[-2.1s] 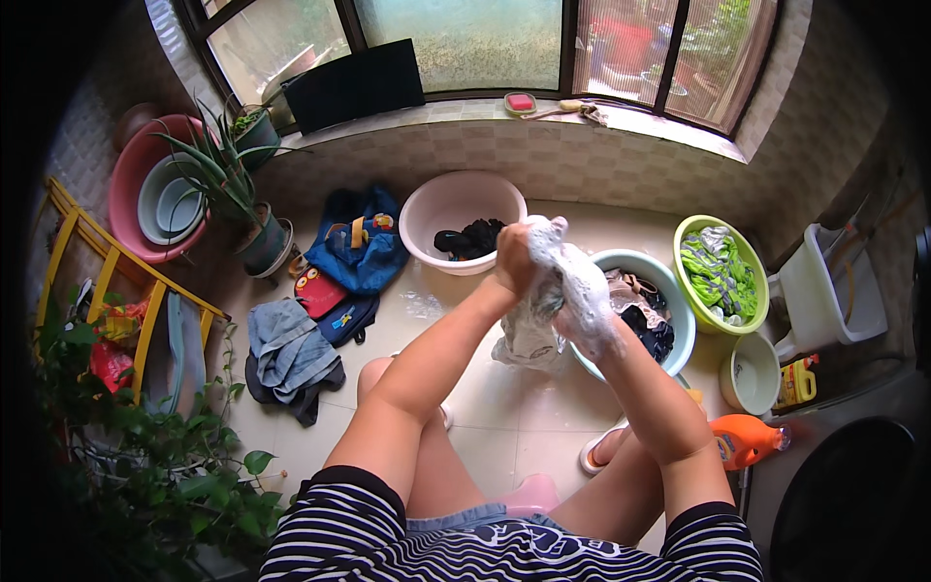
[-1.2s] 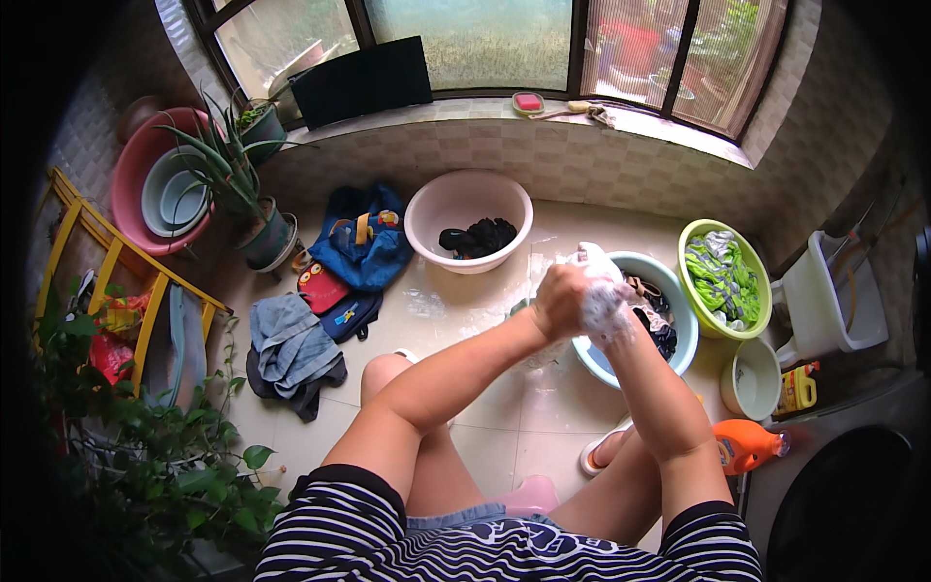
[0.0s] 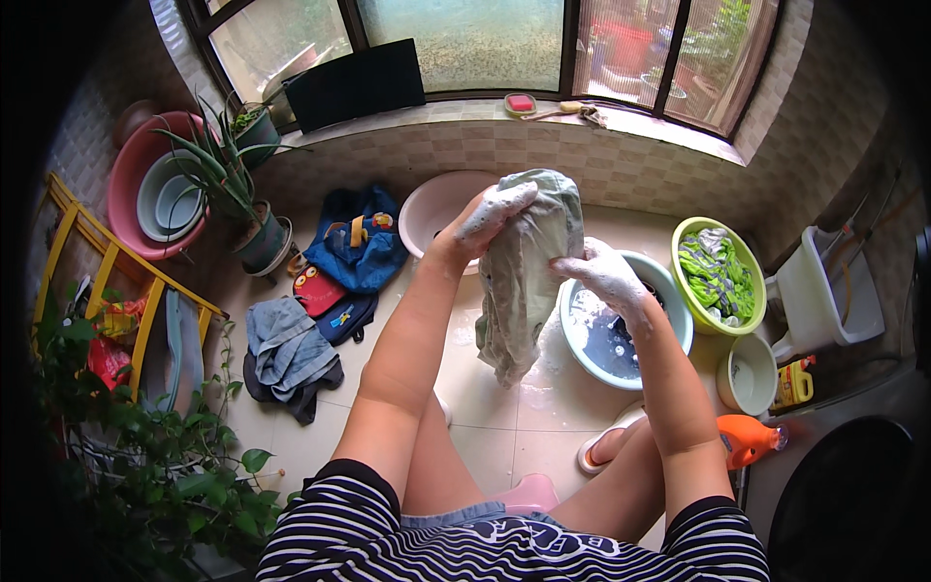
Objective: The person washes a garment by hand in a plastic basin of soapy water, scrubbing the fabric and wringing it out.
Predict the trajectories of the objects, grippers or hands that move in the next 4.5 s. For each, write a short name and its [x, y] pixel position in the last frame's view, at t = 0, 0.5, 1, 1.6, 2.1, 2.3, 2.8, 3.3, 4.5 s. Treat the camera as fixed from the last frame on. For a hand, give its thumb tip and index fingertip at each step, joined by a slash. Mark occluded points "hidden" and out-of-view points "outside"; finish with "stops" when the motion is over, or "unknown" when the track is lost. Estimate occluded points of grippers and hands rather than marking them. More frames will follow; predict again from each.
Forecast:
pale green garment: [527, 269] [539, 263] [566, 295] [540, 306] [529, 319] [557, 327] [544, 310] [540, 299] [529, 291]
left hand: [536, 189]/[554, 185] [531, 190]/[529, 153] [616, 284]/[616, 285] [566, 242]/[566, 245] [571, 252]/[567, 253] [608, 290]/[609, 285] [570, 251]/[571, 245] [513, 197]/[525, 211] [521, 202]/[544, 203]
right hand: [552, 266]/[546, 251] [588, 208]/[570, 214] [590, 249]/[589, 261] [559, 238]/[544, 246] [558, 257]/[549, 254] [574, 256]/[562, 257] [566, 254]/[548, 252] [596, 240]/[576, 247] [584, 247]/[570, 255]

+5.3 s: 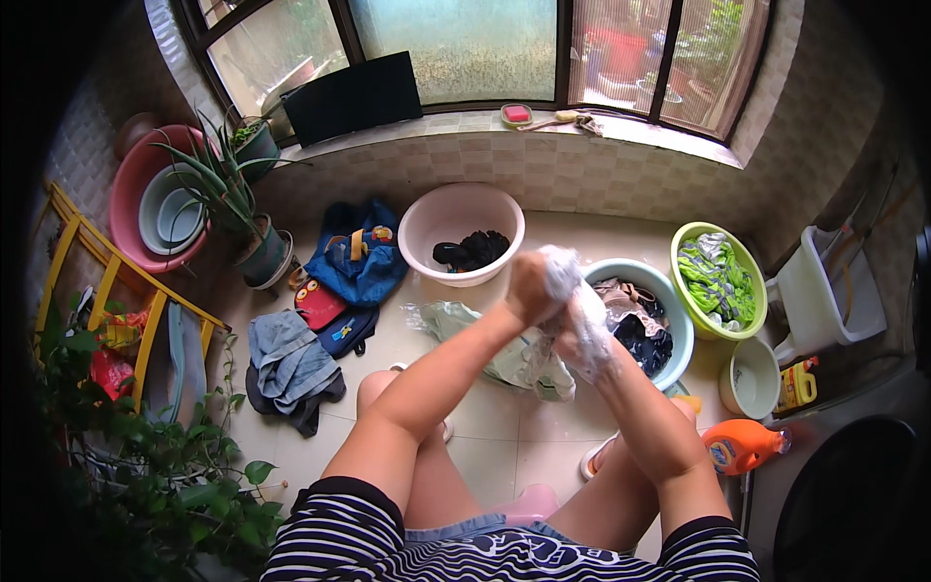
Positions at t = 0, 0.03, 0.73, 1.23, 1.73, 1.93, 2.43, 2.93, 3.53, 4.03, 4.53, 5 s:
pale green garment: [531, 338] [533, 328] [525, 336] [515, 307] [539, 300] [547, 301] [539, 331] [561, 356] [550, 360] [529, 316] [542, 310] [539, 359]
left hand: [576, 280]/[570, 282] [574, 275]/[568, 278] [570, 302]/[579, 266] [513, 205]/[526, 219] [540, 256]/[548, 247] [549, 234]/[558, 228] [561, 267]/[556, 264] [592, 288]/[584, 284] [600, 306]/[596, 299] [523, 218]/[522, 208] [536, 248]/[540, 241] [588, 293]/[582, 288]
right hand: [549, 283]/[542, 280] [547, 284]/[540, 278] [582, 249]/[555, 253] [548, 318]/[550, 309] [615, 241]/[590, 236] [614, 248]/[592, 246] [565, 275]/[550, 278] [578, 279]/[569, 294] [576, 281]/[565, 280] [560, 268]/[542, 269] [611, 242]/[585, 241] [577, 259]/[564, 276]

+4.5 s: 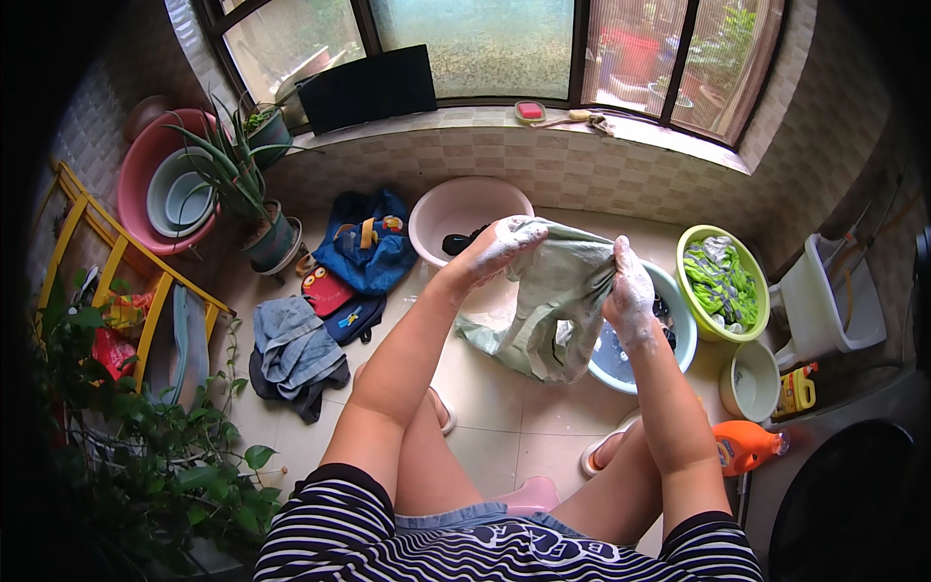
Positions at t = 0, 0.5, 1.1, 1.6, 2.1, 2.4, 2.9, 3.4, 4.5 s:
pale green garment: [550, 303] [546, 350] [556, 323] [542, 324] [556, 344] [547, 352] [547, 349] [545, 318] [554, 293]
left hand: [547, 241]/[550, 235] [596, 287]/[590, 281] [615, 310]/[618, 304] [572, 274]/[573, 266] [597, 276]/[593, 272] [603, 301]/[604, 291] [594, 286]/[592, 278] [583, 279]/[580, 260] [574, 239]/[571, 222]
right hand: [619, 239]/[594, 237] [586, 254]/[573, 270] [592, 272]/[585, 277] [569, 263]/[557, 260] [589, 273]/[583, 277] [578, 272]/[567, 274] [578, 266]/[569, 272] [594, 236]/[567, 239] [597, 252]/[583, 248]

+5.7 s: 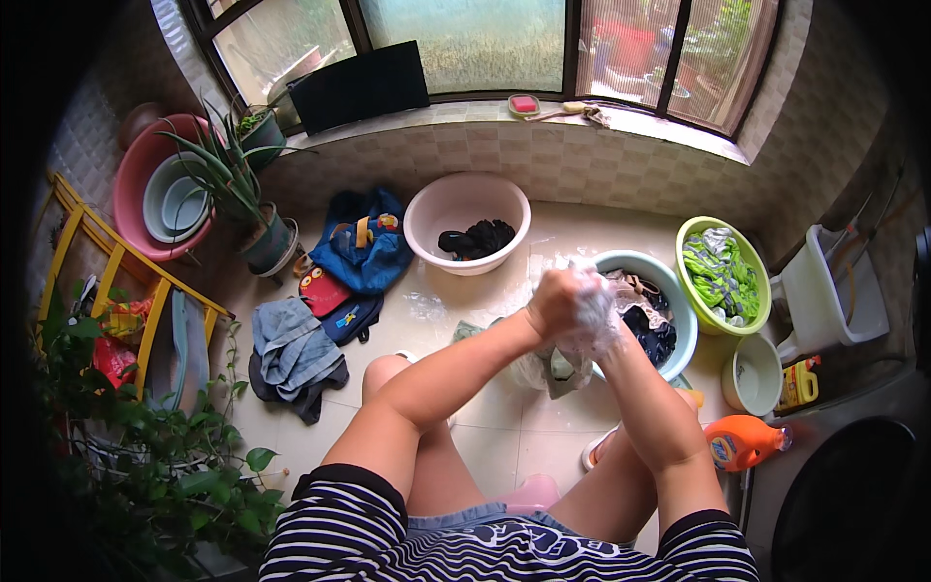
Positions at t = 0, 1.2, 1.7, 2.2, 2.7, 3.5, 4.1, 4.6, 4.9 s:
pale green garment: [559, 343] [536, 317] [540, 293] [547, 304] [544, 314] [536, 328] [540, 315] [531, 312] [527, 296]
left hand: [596, 294]/[594, 291] [527, 209]/[532, 228] [522, 212]/[531, 197] [540, 265]/[540, 250] [575, 261]/[564, 268] [582, 262]/[569, 274] [568, 237]/[553, 247] [559, 270]/[554, 272] [525, 226]/[522, 232]
right hand: [573, 265]/[564, 269] [563, 250]/[543, 259] [605, 231]/[589, 228] [620, 234]/[609, 235] [572, 250]/[550, 252] [565, 258]/[543, 259] [563, 248]/[537, 251] [566, 251]/[550, 251] [553, 305]/[543, 284]

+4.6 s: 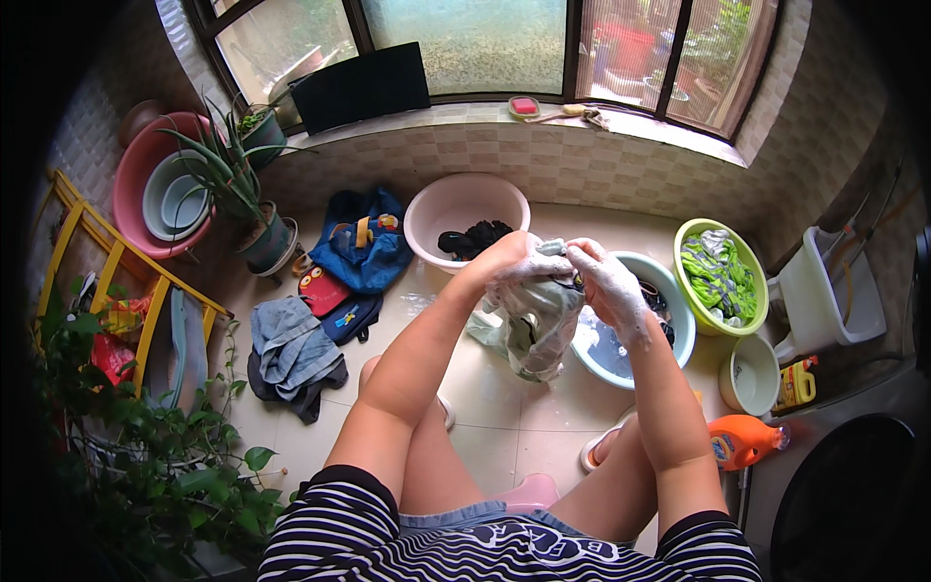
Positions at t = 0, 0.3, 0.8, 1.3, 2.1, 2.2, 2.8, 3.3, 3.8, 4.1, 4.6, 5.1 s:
pale green garment: [537, 310] [533, 294] [531, 282] [563, 302] [541, 323] [531, 305] [528, 282] [540, 282] [560, 305] [557, 308] [537, 310] [560, 304]
left hand: [565, 269]/[559, 271] [533, 224]/[529, 230] [529, 218]/[522, 200] [599, 291]/[594, 286] [592, 269]/[579, 267] [552, 219]/[546, 232] [508, 204]/[514, 200] [523, 233]/[531, 225] [606, 276]/[592, 275] [610, 297]/[605, 291] [562, 251]/[561, 246] [605, 292]/[605, 284]
right hand: [572, 250]/[557, 250] [559, 304]/[549, 283] [577, 251]/[569, 247] [573, 265]/[555, 265] [578, 263]/[559, 263] [570, 251]/[543, 258] [585, 261]/[571, 251] [584, 257]/[585, 226] [582, 256]/[567, 262] [584, 260]/[566, 260] [551, 261]/[534, 261] [583, 262]/[563, 260]

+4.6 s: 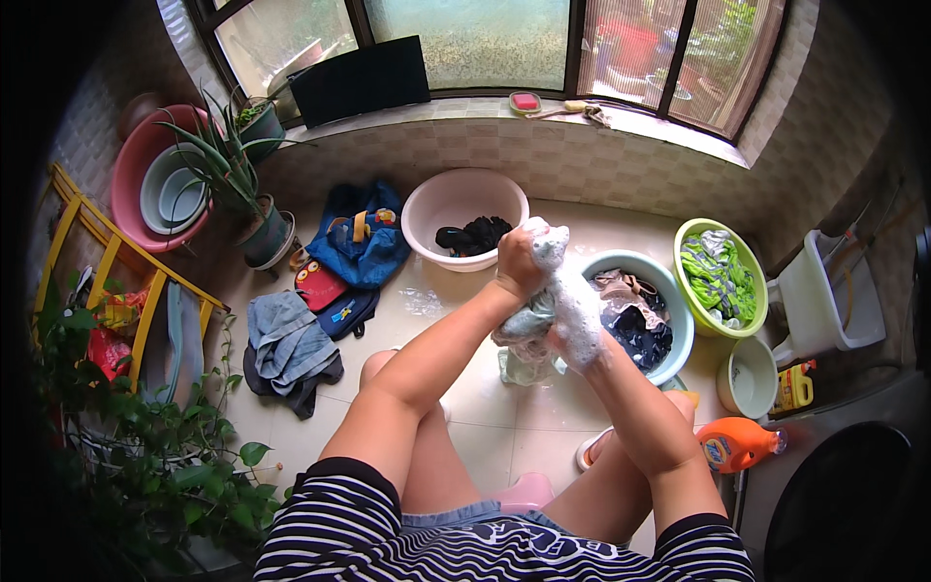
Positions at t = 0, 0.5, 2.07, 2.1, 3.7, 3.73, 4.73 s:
pale green garment: [535, 308] [558, 303] [534, 288] [535, 289] [536, 303] [545, 304] [539, 287]
left hand: [562, 250]/[561, 245] [605, 292]/[605, 284] [509, 177]/[512, 197] [510, 180]/[513, 198] [572, 259]/[557, 251] [570, 256]/[555, 247] [508, 194]/[511, 200]
right hand: [551, 259]/[533, 259] [583, 261]/[563, 259] [553, 282]/[546, 268] [556, 280]/[549, 267] [555, 261]/[541, 260] [554, 263]/[541, 261] [587, 248]/[569, 236]

